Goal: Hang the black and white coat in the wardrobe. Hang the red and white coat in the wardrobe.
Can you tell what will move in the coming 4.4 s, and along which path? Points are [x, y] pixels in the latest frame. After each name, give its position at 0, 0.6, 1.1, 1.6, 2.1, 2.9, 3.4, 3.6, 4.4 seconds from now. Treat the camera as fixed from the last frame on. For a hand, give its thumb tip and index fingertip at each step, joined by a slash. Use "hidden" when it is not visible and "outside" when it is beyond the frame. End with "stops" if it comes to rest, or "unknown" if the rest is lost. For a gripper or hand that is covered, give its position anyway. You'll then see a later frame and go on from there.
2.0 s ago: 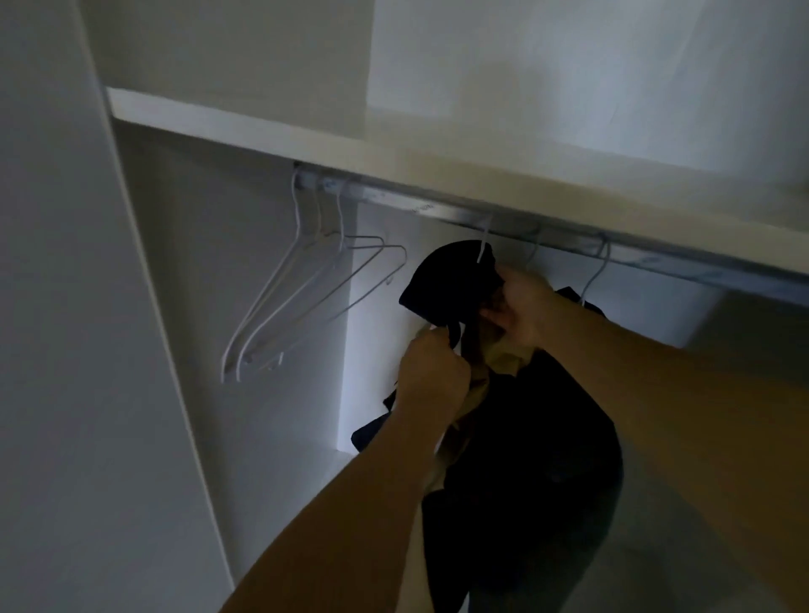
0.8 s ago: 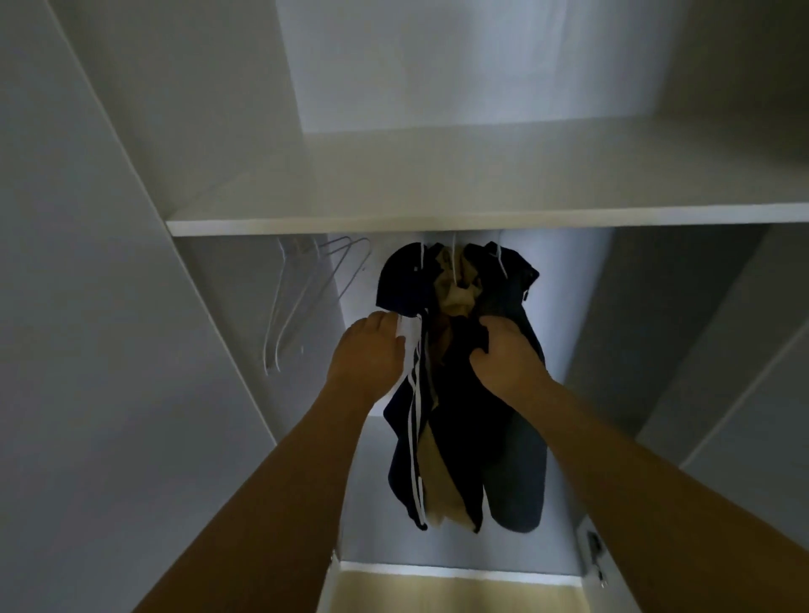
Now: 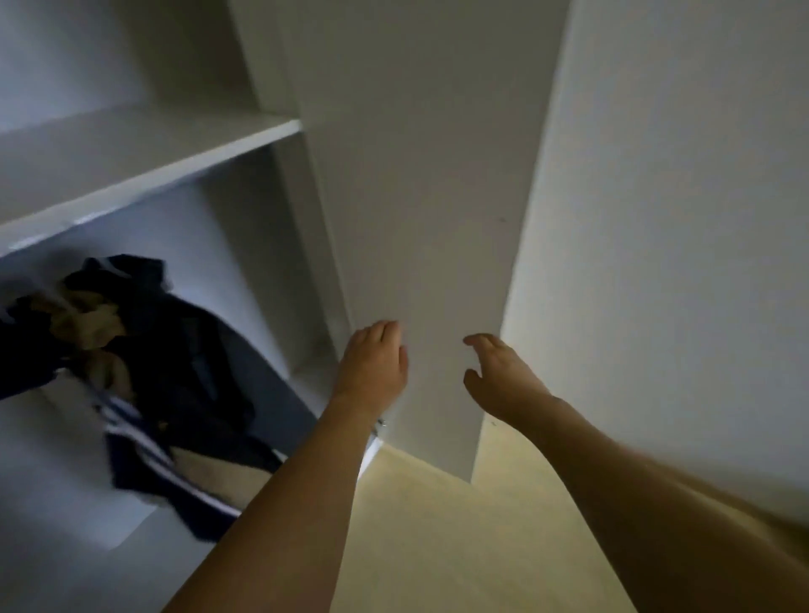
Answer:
left hand: [399, 348]/[394, 333] outside outside unknown
right hand: [469, 371]/[464, 336] outside unknown

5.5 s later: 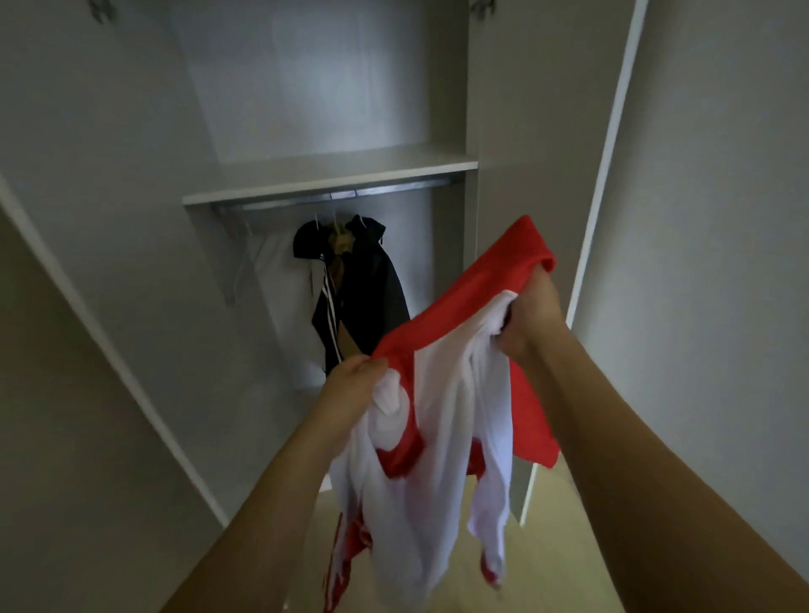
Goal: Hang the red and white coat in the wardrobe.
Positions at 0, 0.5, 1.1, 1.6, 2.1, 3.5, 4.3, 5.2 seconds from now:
red and white coat: [442, 417] [394, 325] [325, 288] [326, 293] [382, 330] [465, 285] [433, 310] [405, 272]
white wire hanger: [257, 253] [257, 253] [255, 248] [259, 240] [315, 240] [434, 204] [439, 245] [413, 179]
left hand: [385, 358]/[392, 365] [301, 302]/[300, 309] [253, 266]/[234, 263] [255, 263]/[259, 272] [285, 247]/[294, 258] [416, 282]/[381, 268] [357, 239]/[360, 241] [437, 278]/[403, 269]
right hand: [512, 249]/[491, 257] [380, 223]/[371, 226] [326, 227]/[326, 237] [343, 232]/[338, 233] [368, 249]/[371, 254] [450, 169]/[451, 186] [451, 204]/[456, 226] [407, 184]/[408, 186]

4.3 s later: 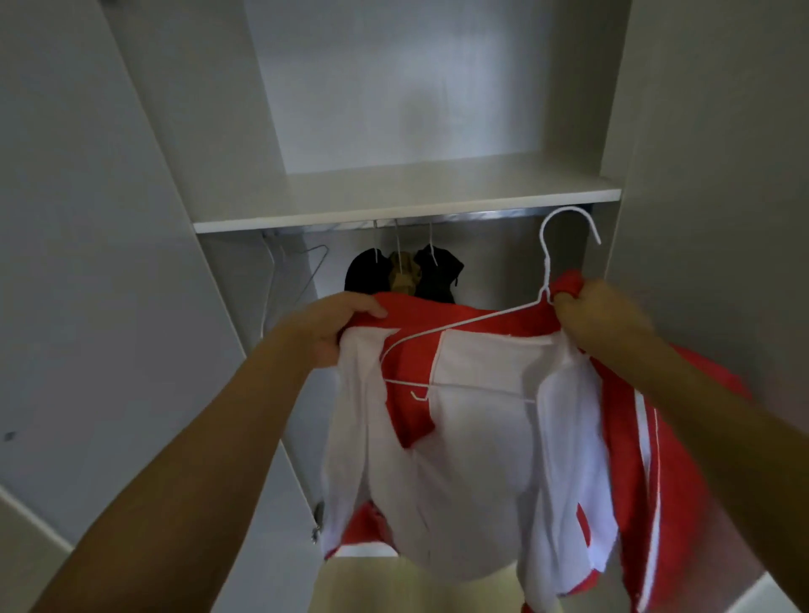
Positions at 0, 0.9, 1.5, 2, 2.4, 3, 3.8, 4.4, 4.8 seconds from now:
red and white coat: [506, 442] [468, 369] [518, 372] [528, 377] [532, 373] [567, 397] [524, 433] [526, 436] [540, 438]
white wire hanger: [531, 341] [495, 230] [625, 220] [577, 216] [617, 218] [676, 264] [581, 318] [612, 346] [589, 322]
left hand: [387, 322]/[396, 320] [518, 403]/[465, 364] [390, 398]/[392, 397] [515, 437]/[511, 439] [567, 449]/[554, 430] [388, 389]/[393, 377] [475, 361]/[473, 341] [464, 354]/[488, 350] [483, 375]/[513, 370]
right hand: [563, 274]/[568, 310] [483, 240]/[487, 242] [612, 233]/[657, 207] [565, 225]/[596, 211] [603, 226]/[631, 213] [641, 272]/[693, 247] [539, 354]/[542, 373] [528, 413]/[594, 328] [527, 381]/[565, 315]

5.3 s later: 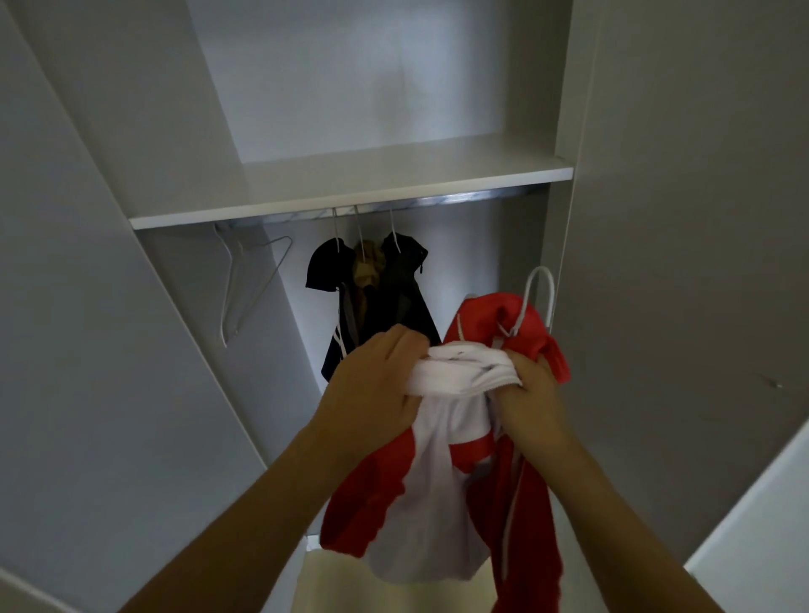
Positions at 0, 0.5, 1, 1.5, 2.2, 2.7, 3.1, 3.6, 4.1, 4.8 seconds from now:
red and white coat: [461, 449] [483, 438] [497, 460] [511, 448] [504, 483] [510, 508] [525, 527] [526, 531] [538, 551] [539, 568]
white wire hanger: [516, 331] [542, 341] [555, 363] [563, 339] [536, 360] [540, 376] [524, 393] [528, 403] [528, 408] [515, 419]
left hand: [413, 378]/[422, 357] [437, 416]/[455, 412] [434, 314]/[448, 317] [498, 359]/[486, 361] [487, 396]/[478, 389] [479, 405]/[474, 405] [473, 380]/[471, 419] [444, 432]/[441, 428] [479, 421]/[475, 420] [489, 439]/[497, 438]
right hand: [490, 364]/[470, 357] [504, 366]/[488, 351] [495, 422]/[499, 392] [509, 394]/[516, 341] [517, 419]/[498, 407] [522, 421]/[503, 417] [508, 418]/[498, 437] [529, 429]/[522, 461] [517, 441]/[519, 469] [514, 457]/[508, 479]

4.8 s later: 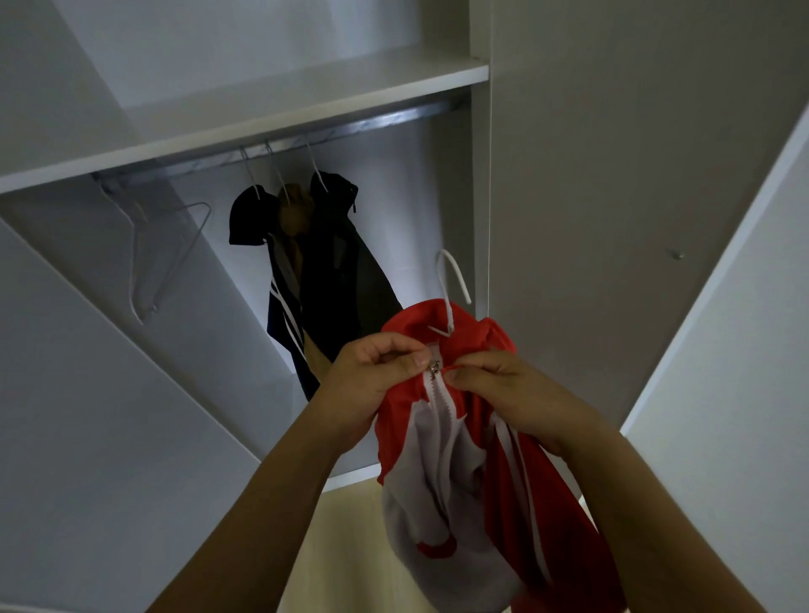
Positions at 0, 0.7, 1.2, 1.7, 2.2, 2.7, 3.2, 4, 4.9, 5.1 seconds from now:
red and white coat: [480, 461] [480, 461] [484, 449] [488, 446] [493, 456] [497, 450] [492, 415] [470, 433] [470, 408] [470, 403]
white wire hanger: [447, 332] [449, 335] [452, 323] [459, 318] [458, 329] [475, 324] [476, 288] [473, 327] [490, 294] [490, 285]
left hand: [423, 356]/[432, 353] [428, 360]/[437, 358] [432, 360]/[440, 362] [443, 352]/[449, 355] [450, 360]/[456, 362] [441, 365]/[443, 371] [461, 370]/[459, 347] [417, 310]/[421, 319] [347, 332]/[354, 331] [308, 370]/[294, 375]
right hand: [449, 368]/[447, 390] [452, 373]/[439, 391] [452, 364]/[439, 374] [458, 357]/[443, 369] [471, 366]/[455, 366] [461, 358]/[454, 369] [462, 319]/[451, 333] [442, 386]/[454, 388] [486, 338]/[501, 358] [480, 322]/[502, 349]

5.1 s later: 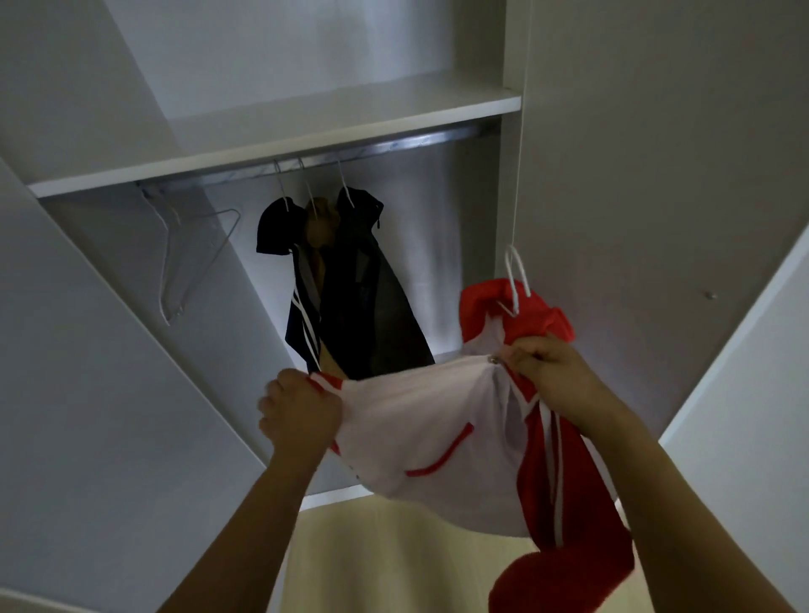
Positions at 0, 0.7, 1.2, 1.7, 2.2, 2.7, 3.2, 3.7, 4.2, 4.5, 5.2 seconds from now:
red and white coat: [487, 430] [492, 431] [515, 403] [500, 405] [491, 408] [444, 392] [486, 401] [496, 414] [483, 408] [479, 403] [411, 390]
white wire hanger: [513, 312] [498, 290] [496, 266] [510, 261] [502, 260] [531, 248] [485, 253] [503, 266] [497, 249] [486, 277] [398, 261]
left hand: [326, 383]/[311, 387] [384, 421]/[385, 421] [481, 370]/[469, 386] [407, 390]/[419, 380] [421, 265]/[416, 291] [416, 278]/[412, 286] [466, 339]/[451, 366] [448, 347]/[431, 328] [464, 310]/[449, 341] [418, 304]/[403, 285] [311, 336]/[326, 341]
right hand: [501, 348]/[522, 378] [497, 328]/[490, 353] [489, 300]/[489, 325] [497, 297]/[493, 323] [508, 311]/[510, 328] [493, 259]/[496, 287] [461, 259]/[467, 285] [478, 240]/[495, 271] [468, 226]/[479, 251] [494, 226]/[464, 229] [398, 205]/[369, 216]

